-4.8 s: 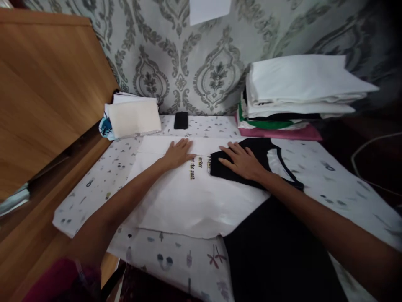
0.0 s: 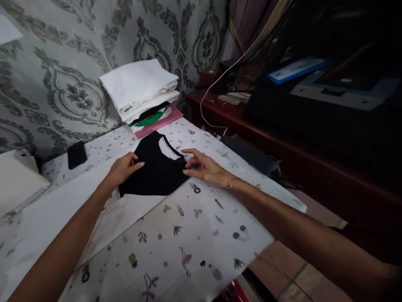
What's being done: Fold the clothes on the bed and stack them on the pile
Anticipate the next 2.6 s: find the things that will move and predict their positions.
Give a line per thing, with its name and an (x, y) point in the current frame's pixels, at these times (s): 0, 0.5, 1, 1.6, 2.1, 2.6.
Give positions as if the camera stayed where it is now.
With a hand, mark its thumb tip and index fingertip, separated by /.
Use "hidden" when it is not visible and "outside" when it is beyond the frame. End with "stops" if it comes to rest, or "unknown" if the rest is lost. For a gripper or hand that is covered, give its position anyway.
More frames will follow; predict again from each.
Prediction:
white T-shirt with black sleeves: (119, 195) (118, 187) (120, 186) (116, 187) (114, 188) (115, 191)
left hand: (143, 163)/(137, 162) (137, 154)/(131, 156) (136, 152)/(134, 153) (135, 152)/(134, 154) (136, 151)/(136, 152) (66, 230)/(66, 233)
right hand: (184, 170)/(180, 153) (187, 173)/(178, 155) (189, 166)/(183, 158) (193, 154)/(189, 153) (156, 165)/(149, 166) (135, 159)/(132, 156)

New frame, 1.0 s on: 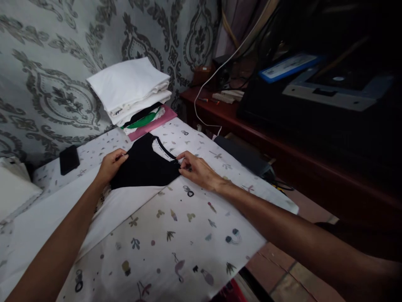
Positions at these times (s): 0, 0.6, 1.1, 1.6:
left hand: (127, 156)/(126, 157) (127, 156)/(126, 158) (128, 155)/(129, 156) (56, 240)/(58, 243)
right hand: (181, 170)/(175, 161) (184, 157)/(180, 157) (147, 170)/(140, 172) (128, 162)/(125, 159)

